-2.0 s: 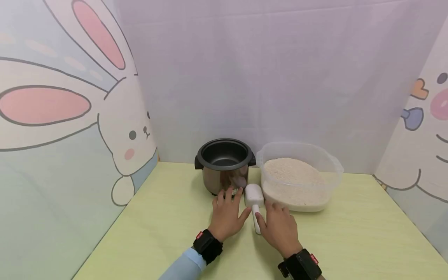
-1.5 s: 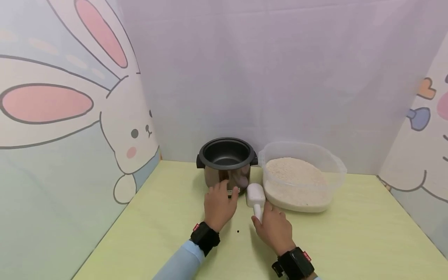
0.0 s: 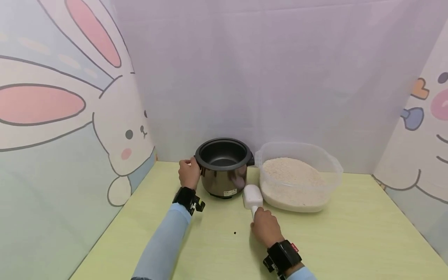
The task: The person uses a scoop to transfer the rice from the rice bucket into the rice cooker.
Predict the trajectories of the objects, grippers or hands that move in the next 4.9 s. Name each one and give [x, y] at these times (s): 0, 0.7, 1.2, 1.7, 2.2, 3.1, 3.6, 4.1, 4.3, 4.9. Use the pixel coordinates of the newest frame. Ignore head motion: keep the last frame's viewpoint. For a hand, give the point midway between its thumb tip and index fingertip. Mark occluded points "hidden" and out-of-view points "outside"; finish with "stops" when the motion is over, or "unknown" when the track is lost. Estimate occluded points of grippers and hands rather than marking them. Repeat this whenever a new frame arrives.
white plastic rice scoop: [253, 200] [254, 203] [258, 201] [252, 207] [250, 188] [270, 152] [283, 152] [292, 155] [297, 158] [303, 166]
right hand: [259, 220] [264, 222] [264, 220] [264, 217] [265, 203] [286, 168] [296, 167] [301, 170] [305, 173] [310, 175]

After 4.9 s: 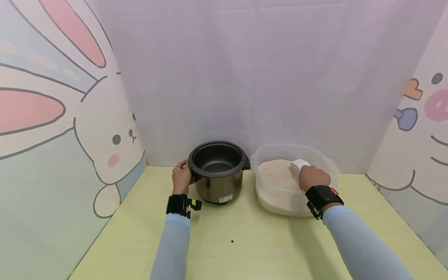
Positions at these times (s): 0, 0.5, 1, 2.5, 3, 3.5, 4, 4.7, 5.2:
white plastic rice scoop: [299, 169] [293, 173] [290, 176] [275, 180] [277, 180] [277, 180] [276, 173] [284, 160] [282, 142]
right hand: [307, 178] [303, 183] [298, 183] [288, 186] [286, 186] [287, 183] [290, 177] [295, 167] [289, 152]

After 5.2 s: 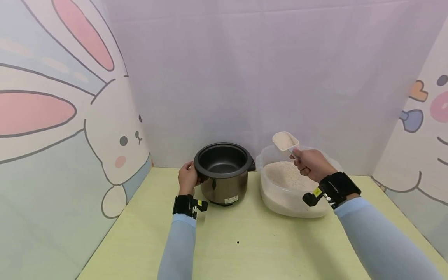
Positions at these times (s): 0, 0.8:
white plastic rice scoop: [287, 143] [254, 138]
right hand: [294, 153] [262, 147]

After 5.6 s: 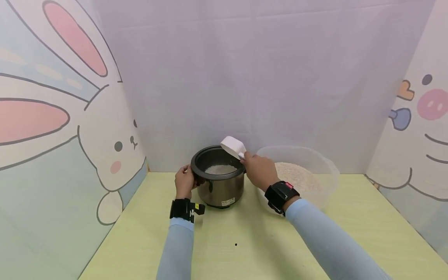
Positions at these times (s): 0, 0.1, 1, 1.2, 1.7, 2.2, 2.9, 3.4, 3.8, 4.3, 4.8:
white plastic rice scoop: [234, 148] [235, 147] [282, 142] [285, 144] [300, 159] [306, 170] [298, 178] [292, 181] [289, 183] [284, 182] [279, 182]
right hand: [248, 162] [248, 162] [292, 160] [298, 162] [308, 173] [313, 179] [308, 185] [302, 186] [298, 188] [292, 188] [288, 184]

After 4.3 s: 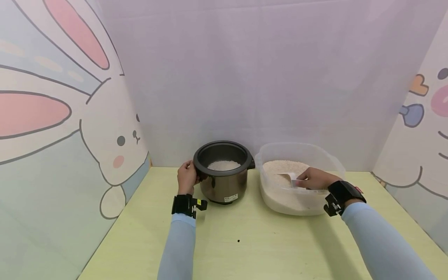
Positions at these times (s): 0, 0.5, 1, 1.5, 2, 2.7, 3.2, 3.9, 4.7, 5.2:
white plastic rice scoop: [288, 180] [283, 179] [284, 176] [283, 166] [289, 160] [274, 142] [256, 140] [246, 137] [243, 136] [240, 139]
right hand: [297, 185] [293, 181] [296, 178] [300, 171] [302, 164] [283, 148] [266, 147] [257, 148] [251, 146] [248, 149]

